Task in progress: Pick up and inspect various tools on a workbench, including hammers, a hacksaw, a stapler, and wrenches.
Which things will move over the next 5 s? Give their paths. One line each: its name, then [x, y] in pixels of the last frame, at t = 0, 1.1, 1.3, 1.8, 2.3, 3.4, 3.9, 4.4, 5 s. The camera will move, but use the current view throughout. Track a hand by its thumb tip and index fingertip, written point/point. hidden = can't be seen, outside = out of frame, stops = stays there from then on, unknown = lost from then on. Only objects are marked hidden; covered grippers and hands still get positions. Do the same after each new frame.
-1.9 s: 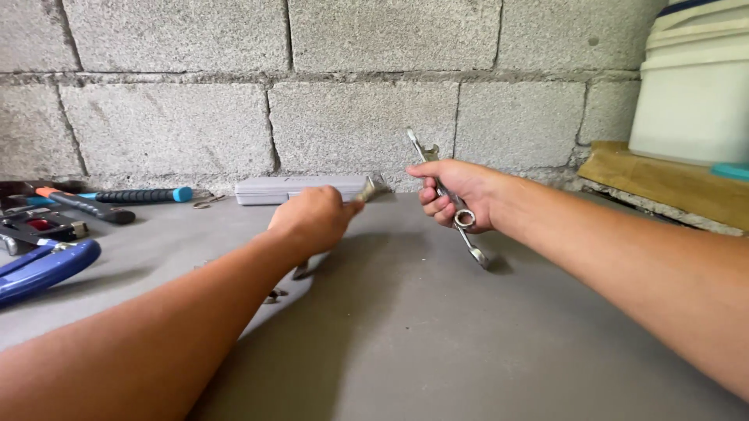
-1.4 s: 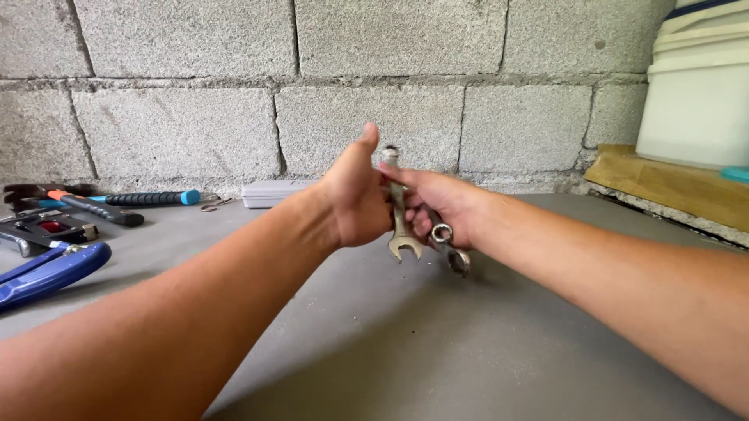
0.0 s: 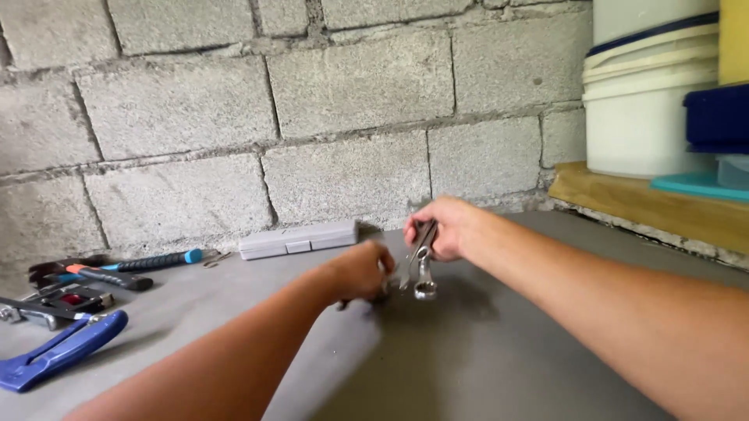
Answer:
bunch of steel wrenches: [423, 251] [399, 249] [402, 252] [441, 233] [421, 233] [384, 242] [381, 239] [368, 252] [184, 262]
dark steel wrench: [365, 297] [351, 220] [365, 223] hidden hidden hidden hidden hidden hidden
left hand: [379, 282]/[387, 277] [296, 194]/[337, 190] [320, 205]/[343, 208] [382, 204]/[407, 226] [423, 231]/[419, 256] [403, 223]/[400, 245] [380, 216]/[398, 223] [375, 226]/[386, 231] [209, 233]/[211, 250]
right hand: [414, 216]/[411, 220] [373, 211]/[364, 220] [386, 224]/[387, 229] [435, 189]/[441, 206] [440, 163]/[421, 193] [386, 171]/[368, 197] [391, 199]/[385, 222] [366, 223]/[376, 243] [225, 245]/[229, 258]

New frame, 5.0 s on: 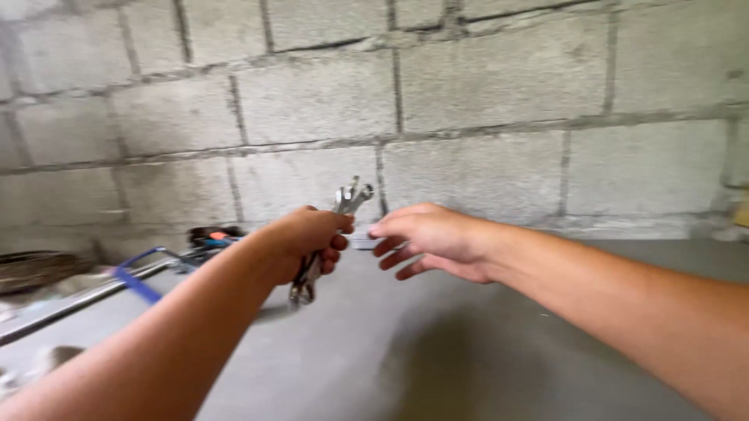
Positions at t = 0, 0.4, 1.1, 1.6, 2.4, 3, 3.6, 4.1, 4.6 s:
bunch of steel wrenches: [328, 240] [15, 300] hidden hidden hidden hidden hidden hidden hidden
gray plastic tool case: [363, 239] [363, 239] [363, 239] [422, 243] [429, 235] [412, 240] [418, 257] [422, 271] [452, 269]
left hand: [351, 216]/[350, 232] [125, 270]/[121, 284] [212, 246]/[191, 244] [404, 255]/[396, 241] [436, 253]/[426, 229] [438, 271]/[429, 237] unknown
right hand: [373, 230]/[371, 243] [104, 257]/[114, 271] [203, 236]/[203, 248] [422, 238]/[422, 243] [442, 246]/[442, 230] [446, 264]/[447, 238] [461, 242]/[453, 232] [469, 289]/[468, 258] [479, 282]/[488, 254]

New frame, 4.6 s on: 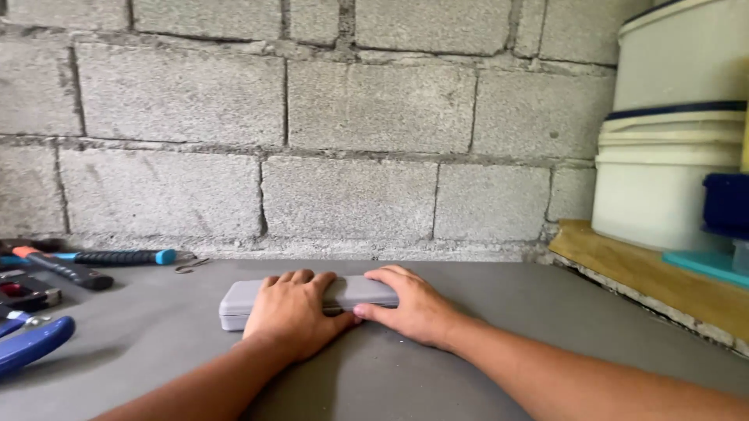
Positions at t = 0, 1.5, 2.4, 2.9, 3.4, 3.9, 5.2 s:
gray plastic tool case: [322, 302] [344, 335] [280, 349] outside outside outside outside
dirty gray rag: outside outside outside outside outside outside [322, 288]
left hand: [360, 315]/[330, 273] [385, 316]/[332, 316] [274, 383]/[289, 306] outside outside outside [310, 266]/[310, 282]
right hand: [358, 310]/[370, 275] [444, 261]/[427, 302] [340, 328]/[348, 314] outside/[38, 283] outside outside [366, 250]/[373, 253]

